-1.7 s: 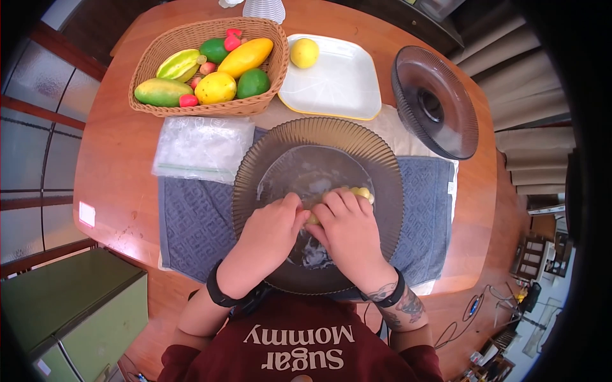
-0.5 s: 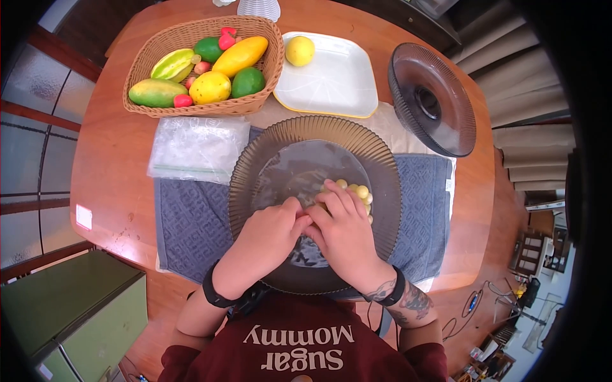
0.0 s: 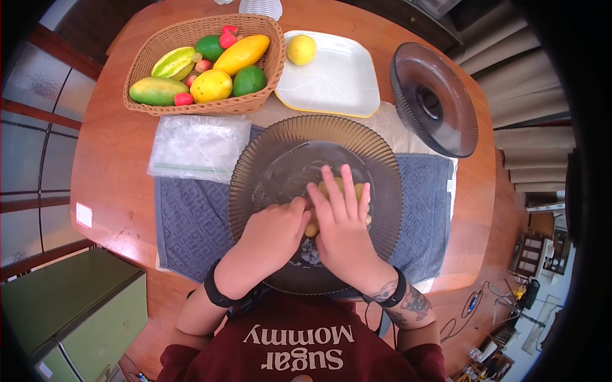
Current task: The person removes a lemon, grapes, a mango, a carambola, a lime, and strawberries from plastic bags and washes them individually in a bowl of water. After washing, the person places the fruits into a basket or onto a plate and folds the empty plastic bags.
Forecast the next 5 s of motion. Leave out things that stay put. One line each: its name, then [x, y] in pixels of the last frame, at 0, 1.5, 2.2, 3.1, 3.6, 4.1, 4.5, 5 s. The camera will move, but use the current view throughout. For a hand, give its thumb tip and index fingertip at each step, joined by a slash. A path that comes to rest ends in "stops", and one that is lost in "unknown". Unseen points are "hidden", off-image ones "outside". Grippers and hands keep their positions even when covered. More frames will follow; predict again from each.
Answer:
bunch of green grapes: [337, 202] [319, 223] [319, 212] [317, 208] [320, 220] stops
left hand: [305, 217]/[297, 212] [312, 212]/[293, 223] [306, 202]/[290, 214] [301, 205]/[291, 202] [307, 216]/[306, 202] [305, 211]/[300, 198] [304, 212]/[298, 205] [305, 205]/[299, 194]
right hand: [323, 227]/[316, 189] [330, 208]/[332, 200] [324, 215]/[334, 193] [327, 217]/[331, 189] [330, 215]/[334, 194] [332, 209]/[338, 193] [328, 213]/[333, 195] [335, 211]/[338, 205]

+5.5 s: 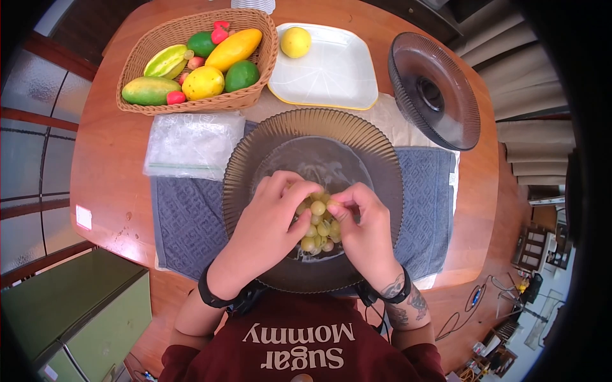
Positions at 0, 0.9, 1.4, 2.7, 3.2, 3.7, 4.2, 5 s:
bunch of green grapes: [318, 222] [311, 219] [306, 215] [307, 197] [305, 196] [302, 195] [307, 196] [312, 190]
left hand: [307, 216]/[316, 193] [299, 207]/[300, 197] [293, 198]/[293, 189] [304, 208]/[301, 190] [294, 206]/[291, 197] [290, 201]/[288, 193] [305, 202]/[296, 190] [309, 216]/[302, 200]
right hand: [336, 206]/[339, 203] [322, 208]/[326, 191] [324, 210]/[325, 191] [324, 214]/[328, 205] [325, 208]/[335, 203] [317, 219]/[328, 209] [328, 212]/[334, 207] [326, 207]/[333, 206]

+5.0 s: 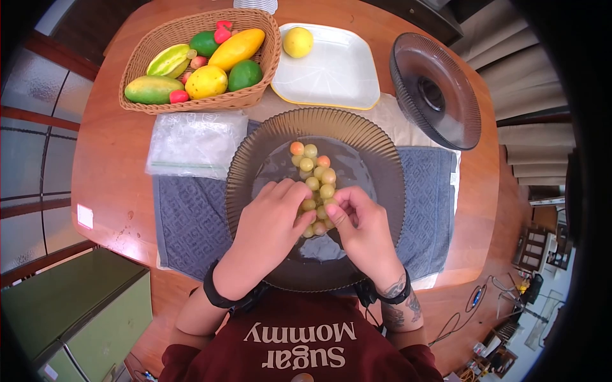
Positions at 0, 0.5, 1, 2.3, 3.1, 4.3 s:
left hand: [312, 215]/[305, 199] [303, 208]/[302, 195] [295, 204]/[294, 200] [310, 204]/[305, 193] [310, 201]/[289, 216] [314, 201]/[301, 206]
right hand: [329, 206]/[336, 205] [329, 203]/[337, 194] [330, 208]/[330, 198] [337, 208]/[338, 201] [342, 203]/[343, 194] [323, 214]/[312, 190]

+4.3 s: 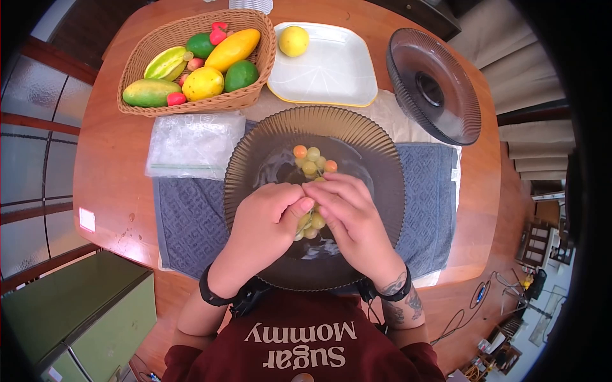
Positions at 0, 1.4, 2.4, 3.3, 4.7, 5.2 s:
bunch of green grapes: [312, 192] [321, 192] [318, 206] [320, 186] [365, 223] [410, 214]
left hand: [311, 200]/[299, 205] [301, 202]/[296, 191] [312, 224]/[294, 196] [308, 191]/[291, 148] [331, 245]/[355, 171] [319, 223]/[323, 160]
right hand: [321, 213]/[309, 188] [333, 202]/[332, 182] [323, 208]/[341, 173] [341, 210]/[341, 169] [353, 246]/[367, 168] [412, 213]/[420, 151]

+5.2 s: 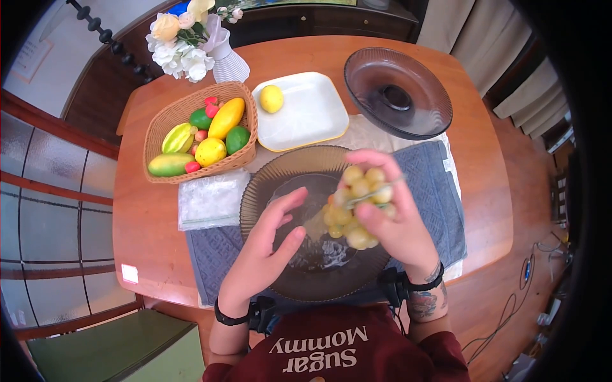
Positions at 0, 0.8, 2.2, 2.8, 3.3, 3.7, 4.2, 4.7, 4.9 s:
bunch of green grapes: [359, 207] [327, 233] [331, 179] [303, 102] [293, 101] [290, 110] [288, 96] [293, 94] [293, 94]
left hand: [305, 236]/[299, 189] [332, 259]/[323, 212] [269, 226]/[276, 212] [277, 229]/[286, 219] [277, 228]/[287, 218] [277, 229]/[287, 219] [278, 230]/[288, 220] [200, 198]/[211, 190] [163, 171]/[167, 161]
right hand: [358, 206]/[353, 159] [330, 224]/[319, 219] [347, 110]/[339, 136] [297, 54]/[298, 63] [299, 72]/[300, 73] [307, 114]/[293, 83] [299, 78]/[308, 73] [311, 97]/[316, 83] [322, 131]/[312, 125]

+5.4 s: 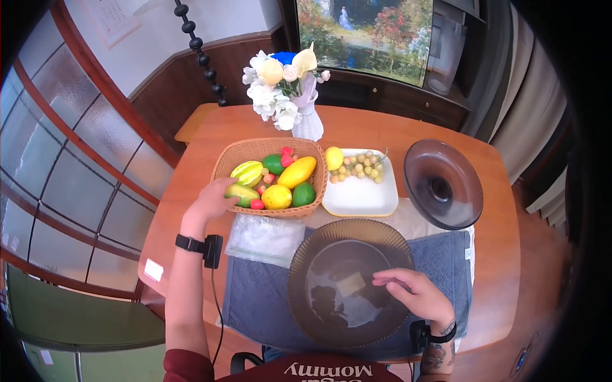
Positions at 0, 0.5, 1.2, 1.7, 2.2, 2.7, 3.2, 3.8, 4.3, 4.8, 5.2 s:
green-yellow mango: [239, 196] [300, 234] [357, 278] [342, 286] [352, 277] [344, 273] [346, 292] [362, 275] [348, 280] [343, 282] [349, 283]
left hand: [236, 198]/[236, 180] [290, 241]/[277, 224] [351, 301]/[344, 283] [355, 297]/[336, 278] [346, 280]/[333, 264] [351, 284]/[333, 265] [353, 302]/[343, 276] [350, 306]/[343, 299] [355, 283]/[340, 275] [352, 290]/[335, 270] [351, 284]/[340, 262]
right hand: [387, 288]/[377, 276] [385, 290]/[383, 269] [355, 291]/[380, 258] [368, 300]/[371, 270] [351, 290]/[366, 278] [352, 292]/[354, 295] [352, 305]/[349, 267] [361, 279]/[383, 259] [341, 310]/[352, 281] [364, 289]/[363, 265] [351, 301]/[360, 267]

